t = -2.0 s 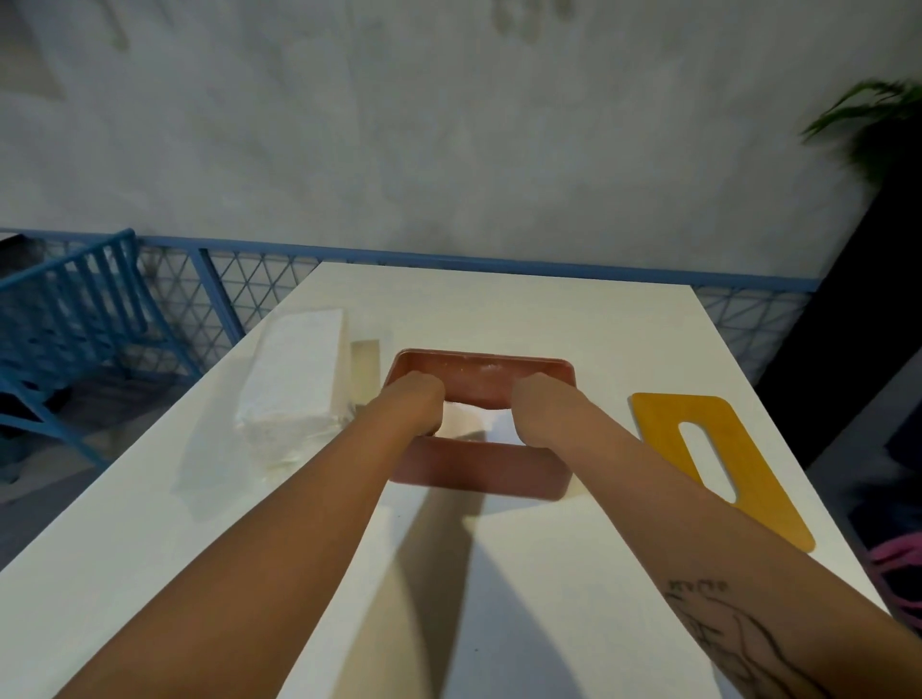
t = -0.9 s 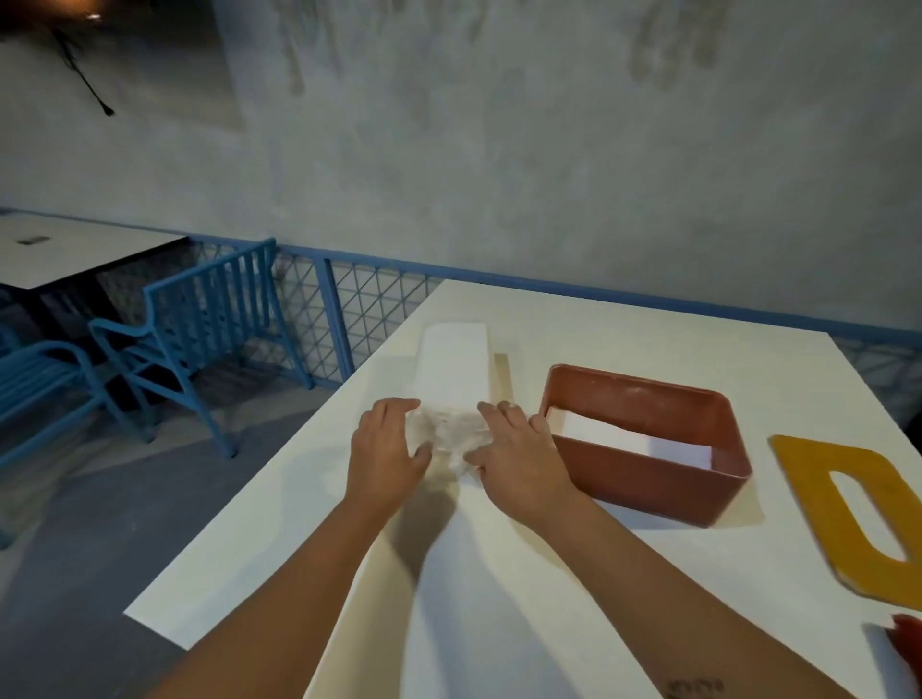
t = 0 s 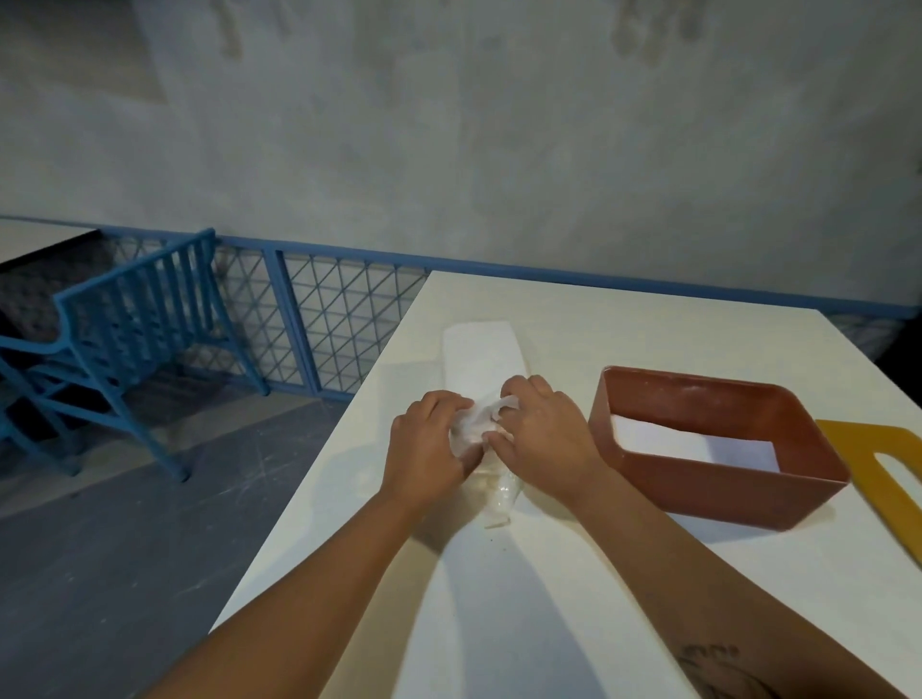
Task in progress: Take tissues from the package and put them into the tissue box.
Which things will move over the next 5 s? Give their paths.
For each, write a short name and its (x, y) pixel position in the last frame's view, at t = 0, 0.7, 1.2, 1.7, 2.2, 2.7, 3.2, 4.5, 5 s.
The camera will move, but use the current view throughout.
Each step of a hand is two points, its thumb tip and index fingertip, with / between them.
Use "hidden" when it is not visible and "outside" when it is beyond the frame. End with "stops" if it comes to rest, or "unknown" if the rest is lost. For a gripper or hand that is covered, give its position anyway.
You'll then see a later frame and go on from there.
stack of white tissues: hidden (482, 428) (496, 439) (623, 475) (753, 523) (749, 545) (816, 446) (694, 447) (699, 446)
left hand: (483, 443)/(468, 406) (484, 455)/(470, 405) (477, 453)/(468, 393) (581, 470)/(586, 463) (647, 488)/(636, 472) (666, 519)/(636, 489) (675, 429)/(644, 386) (622, 430)/(618, 416) (673, 430)/(654, 416)
right hand: (493, 429)/(507, 432) (505, 457)/(507, 446) (536, 457)/(515, 455) (706, 470)/(670, 453) (855, 521)/(849, 494) (832, 554)/(830, 524) (901, 466)/outside (773, 441)/(754, 442) (761, 422)/(753, 419)

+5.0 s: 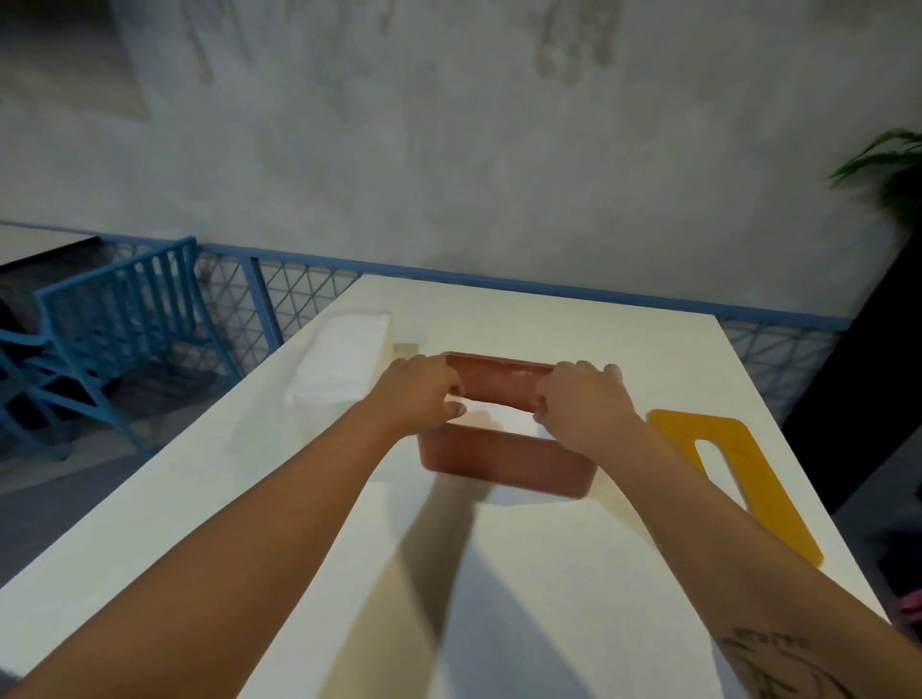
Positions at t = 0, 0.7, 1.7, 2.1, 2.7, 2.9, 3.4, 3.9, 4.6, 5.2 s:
stack of white tissues: hidden hidden hidden hidden (312, 413) (303, 416) (391, 455) (513, 510) (511, 505) (502, 503)
left hand: (468, 402)/(464, 392) (325, 484)/(329, 472) (306, 410)/(304, 376) (316, 405)/(309, 380) (314, 425)/(300, 381) (317, 432)/(300, 394) (369, 452)/(372, 442) (458, 499)/(442, 485) (460, 487)/(444, 469) (452, 508)/(445, 476)
right hand: (539, 396)/(543, 395) (385, 494)/(374, 492) (355, 408)/(344, 407) (346, 407)/(338, 405) (328, 437)/(328, 415) (342, 424)/(322, 418) (436, 442)/(413, 427) (577, 485)/(573, 477) (562, 511)/(575, 482) (560, 503)/(570, 475)

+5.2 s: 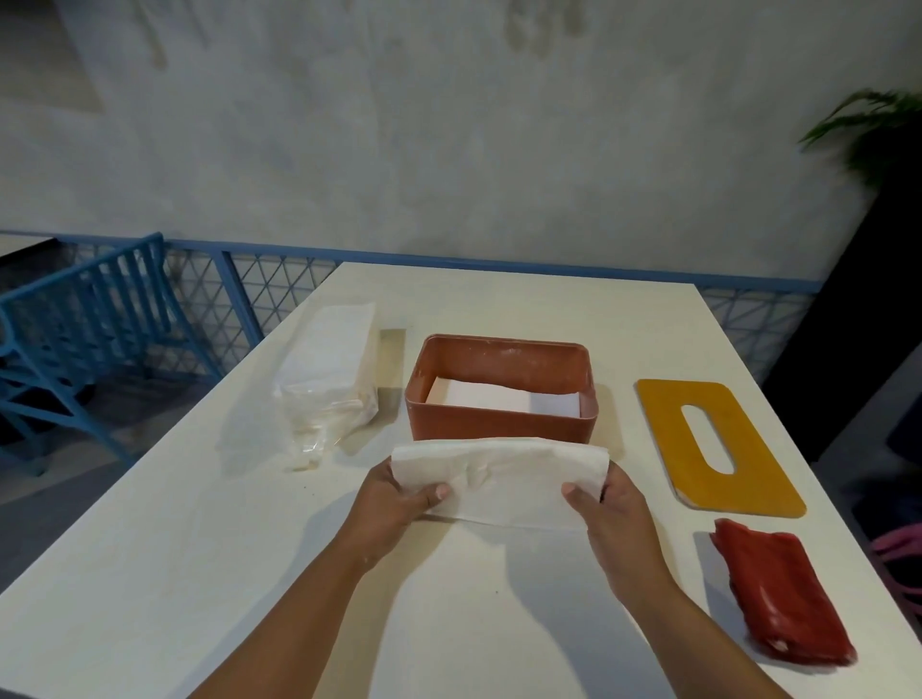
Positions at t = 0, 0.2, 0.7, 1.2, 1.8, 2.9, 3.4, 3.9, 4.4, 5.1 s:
clear plastic tissue package: (329, 373) (329, 373) (329, 373) (329, 373) (329, 373) (329, 373) (329, 373) (324, 358) stops
stack of white tissues: (500, 480) (503, 467) (512, 381) (506, 389) (503, 399) (494, 394) stops
left hand: (451, 488)/(441, 457) (453, 477)/(438, 440) (441, 367)/(411, 317) (441, 365)/(465, 344) (453, 380)/(475, 362) (439, 346)/(445, 335) (309, 452)/(311, 441) (288, 399)/(268, 363) (296, 402)/(283, 368) (304, 415)/(292, 377)
right hand: (557, 475)/(565, 447) (565, 467)/(571, 436) (588, 386)/(626, 356) (572, 376)/(554, 367) (541, 392)/(524, 384) (488, 374)/(490, 368) (340, 429)/(340, 424) (336, 405)/(318, 385) (334, 417)/(324, 411) (350, 413)/(332, 406)

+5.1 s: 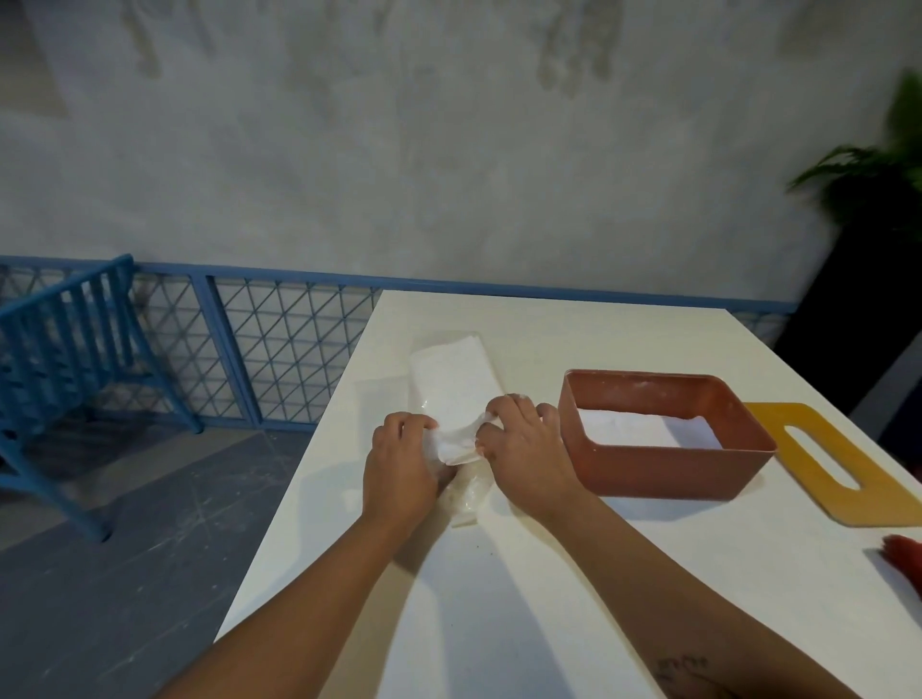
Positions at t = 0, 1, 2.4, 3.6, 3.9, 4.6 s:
clear plastic tissue package: (457, 398) (458, 395) (484, 420) (504, 438) stops
stack of white tissues: (458, 440) (453, 432) (590, 502) (827, 527) (759, 556) (750, 572)
left hand: (452, 465)/(431, 423) (447, 455)/(430, 414) (453, 450)/(453, 427) (721, 501)/(704, 471) (697, 532)/(652, 490) (632, 606)/(685, 584)
right hand: (502, 458)/(491, 453) (470, 455)/(473, 462) (664, 543)/(624, 515) (891, 506)/(884, 491) (807, 536)/(792, 532) (858, 631)/(809, 616)

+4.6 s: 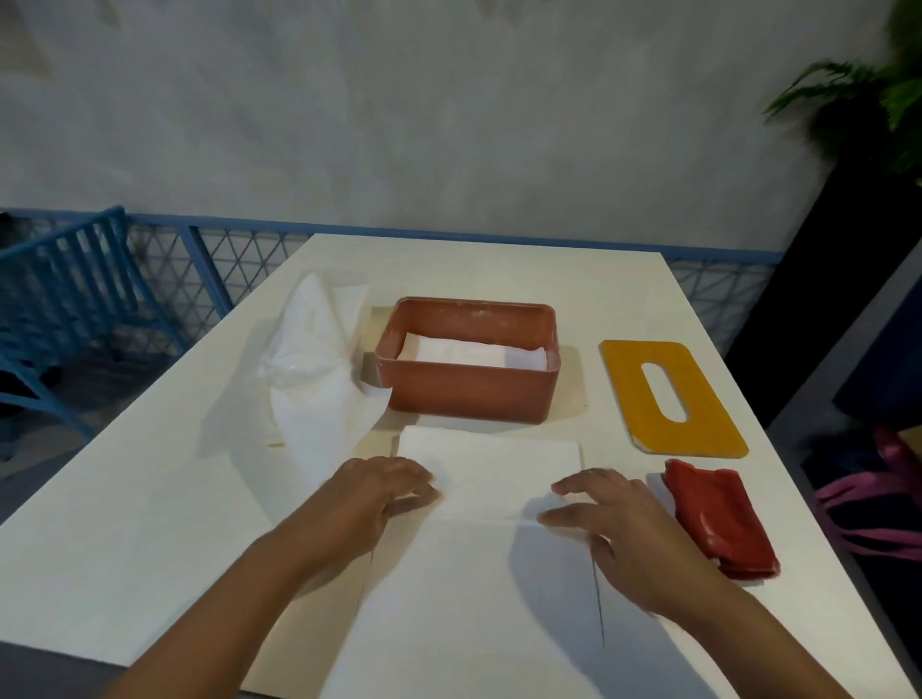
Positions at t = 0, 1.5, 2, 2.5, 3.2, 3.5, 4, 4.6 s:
stack of white tissues: (490, 476) (488, 497) stops
single white tissue: (320, 432) (320, 432) (313, 422) (313, 503) (469, 456) (466, 453) (487, 457) (497, 453)
left hand: (386, 500)/(438, 485) (288, 393)/(278, 363) (260, 395)/(259, 381) (211, 387)/(249, 389) (385, 418)/(395, 386) (417, 424)/(426, 397) (468, 410)/(454, 353) (433, 423)/(413, 431)
right hand: (591, 537)/(537, 518) (391, 447)/(417, 418) (314, 487)/(308, 423) (326, 486)/(282, 473) (537, 431)/(566, 403) (472, 488)/(506, 404) (515, 426)/(501, 422) (555, 406)/(572, 409)

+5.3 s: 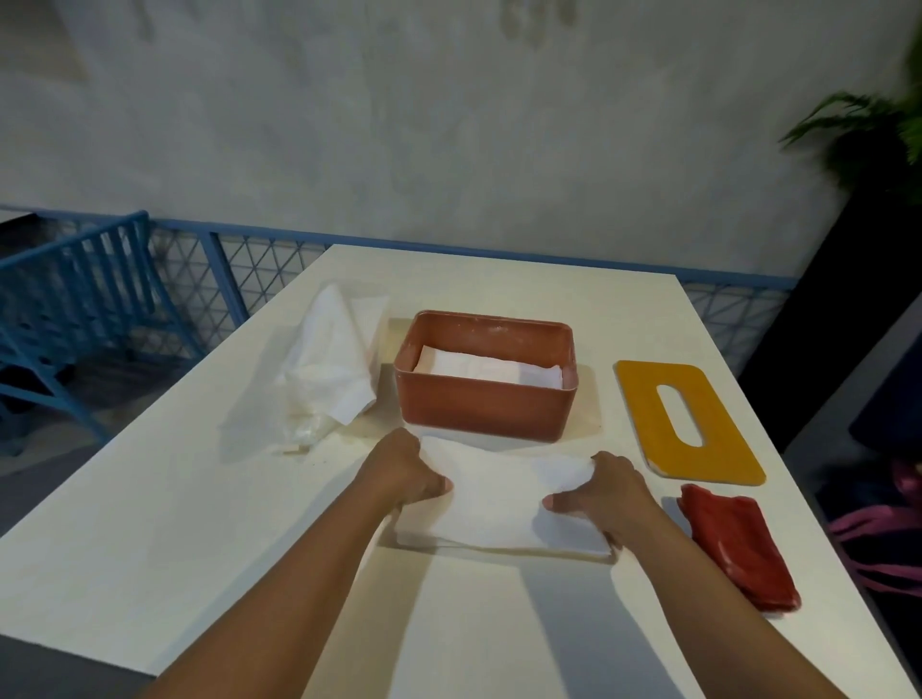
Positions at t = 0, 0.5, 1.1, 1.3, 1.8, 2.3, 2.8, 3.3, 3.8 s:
stack of white tissues: (501, 507) (512, 433) (506, 458) (507, 451) (516, 363) (489, 357) (486, 364) stops
left hand: (450, 484)/(425, 459) (447, 428)/(434, 384) (444, 459)/(436, 422) (445, 449)/(430, 424) (439, 361)/(403, 311) (433, 349)/(436, 335) (447, 358)/(456, 352) (469, 372)/(465, 351) (275, 380)/(282, 358)
right hand: (536, 497)/(583, 472) (572, 446)/(605, 393) (561, 487)/(567, 455) (563, 476)/(571, 444) (585, 378)/(622, 356) (549, 352)/(539, 344) (520, 371)/(509, 360) (522, 374)/(511, 367) (373, 402)/(374, 404)

